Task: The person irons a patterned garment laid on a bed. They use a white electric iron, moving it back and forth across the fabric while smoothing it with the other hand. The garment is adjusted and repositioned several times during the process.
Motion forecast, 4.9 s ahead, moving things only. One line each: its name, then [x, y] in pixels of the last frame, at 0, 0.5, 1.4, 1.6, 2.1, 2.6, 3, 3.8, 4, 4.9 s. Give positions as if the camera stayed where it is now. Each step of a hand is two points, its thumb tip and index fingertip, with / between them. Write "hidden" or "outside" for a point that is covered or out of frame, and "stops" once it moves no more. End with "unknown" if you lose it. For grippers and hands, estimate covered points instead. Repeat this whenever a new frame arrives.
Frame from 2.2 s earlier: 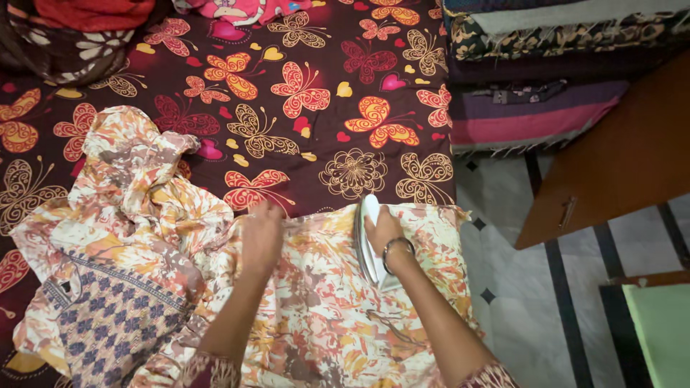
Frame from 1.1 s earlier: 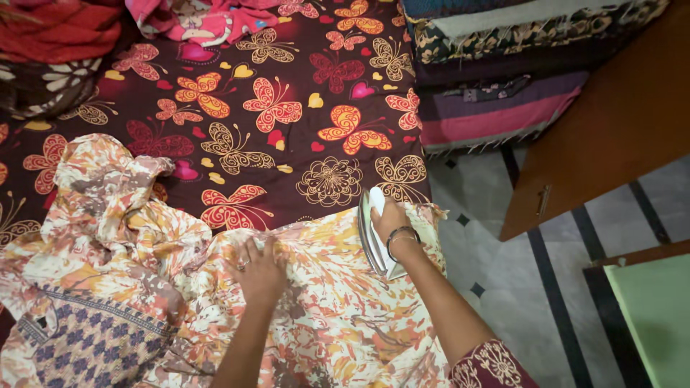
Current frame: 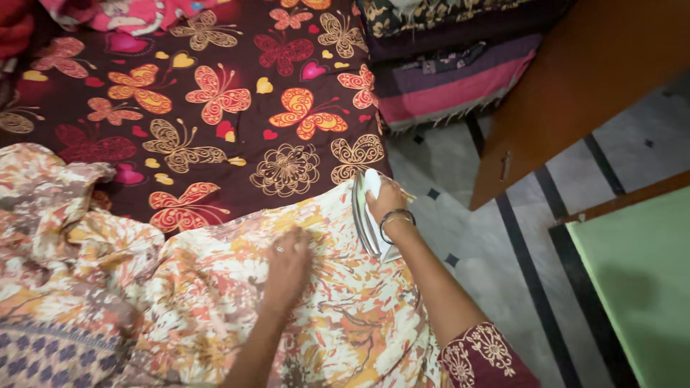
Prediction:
white electric iron: [372, 216] [379, 287] [349, 311] [352, 320] [307, 220] [318, 315] [298, 279] [292, 320] [282, 307] [270, 323]
left hand: [311, 252]/[307, 230] [276, 287]/[265, 265] [271, 291]/[260, 267] [267, 294]/[253, 273] [264, 289]/[252, 268] [265, 294]/[252, 272] [219, 306]/[196, 289] [212, 277]/[193, 256] [206, 250]/[185, 232] [194, 244]/[181, 237]
right hand: [367, 191]/[379, 175] [375, 267]/[389, 248] [346, 296]/[358, 279] [342, 302]/[357, 287] [296, 197]/[311, 193] [304, 297]/[316, 274] [285, 262]/[300, 247] [273, 314]/[291, 291] [262, 301]/[280, 288] [248, 325]/[262, 310]

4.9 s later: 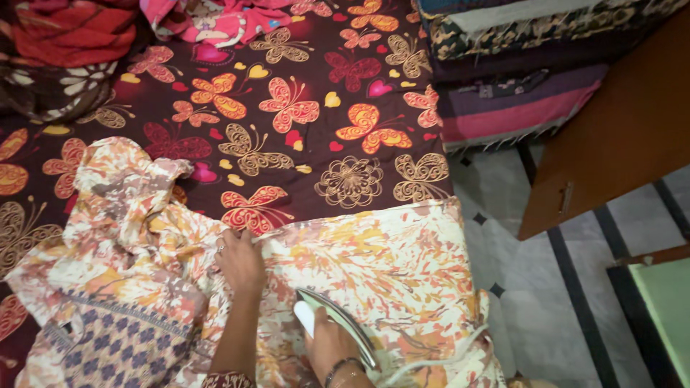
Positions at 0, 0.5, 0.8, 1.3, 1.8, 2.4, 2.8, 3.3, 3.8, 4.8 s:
white electric iron: [330, 332] [297, 254] [292, 241] [341, 308] [318, 242] [361, 304] [348, 299] [341, 256] [342, 305] [366, 264]
left hand: [260, 245]/[249, 236] [250, 233]/[243, 224] [270, 249]/[270, 229] [286, 269]/[284, 242] [287, 283]/[289, 239] [288, 277]/[286, 243] [321, 280]/[327, 289] [336, 238]/[319, 235] [336, 288]/[319, 273] [364, 247]/[350, 230]
right hand: [310, 330]/[321, 317] [281, 231]/[292, 224] [279, 221]/[290, 217] [323, 295]/[338, 285] [299, 222]/[311, 220] [334, 298]/[351, 284] [331, 283]/[343, 276] [415, 274]/[421, 245] [413, 268]/[419, 242] [429, 293]/[439, 264]

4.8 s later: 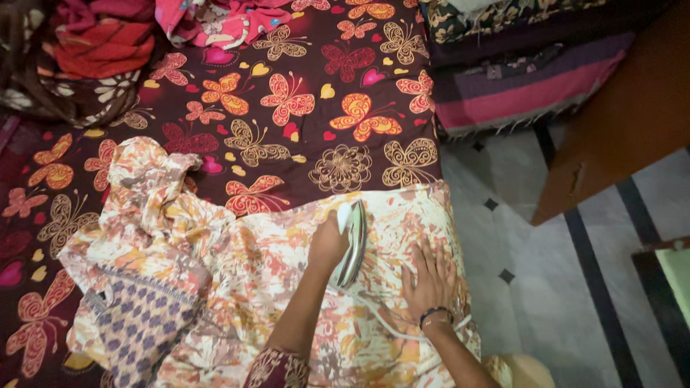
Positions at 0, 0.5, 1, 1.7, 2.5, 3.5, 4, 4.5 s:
white electric iron: [348, 244] [345, 299] [383, 221] [343, 287] [333, 267] [320, 227] [314, 305] [343, 224]
left hand: [345, 228]/[334, 212] [344, 285]/[337, 272] [382, 209]/[374, 195] [337, 271]/[327, 266] [325, 254]/[311, 242] [313, 213]/[301, 209] [308, 294]/[301, 282] [338, 208]/[329, 195]
right hand: [405, 270]/[416, 243] [406, 269]/[420, 241] [409, 264]/[429, 238] [388, 283]/[382, 259] [388, 284]/[383, 258] [387, 279]/[381, 255] [386, 283]/[380, 258] [388, 277]/[388, 249]

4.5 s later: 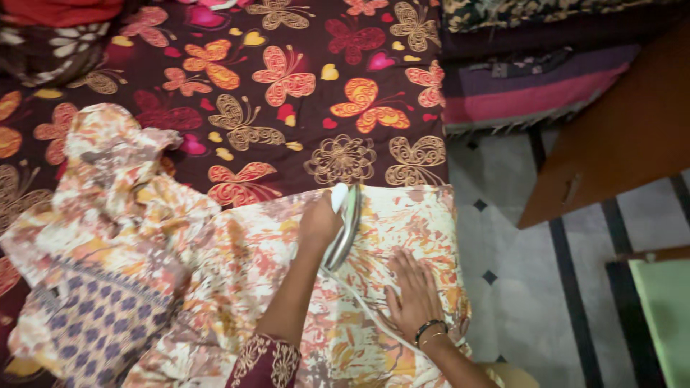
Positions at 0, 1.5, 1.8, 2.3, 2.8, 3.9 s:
white electric iron: [343, 226] [377, 223] [363, 282] [382, 262] [408, 218] [359, 213]
left hand: [338, 209]/[330, 194] [379, 207]/[369, 192] [367, 270]/[357, 249] [388, 248]/[380, 239] [417, 198]/[397, 184] [360, 189]/[346, 192]
right hand: [390, 289]/[393, 259] [398, 285]/[413, 251] [415, 277]/[438, 249] [423, 274]/[446, 248] [420, 275]/[440, 248] [407, 278]/[407, 253]

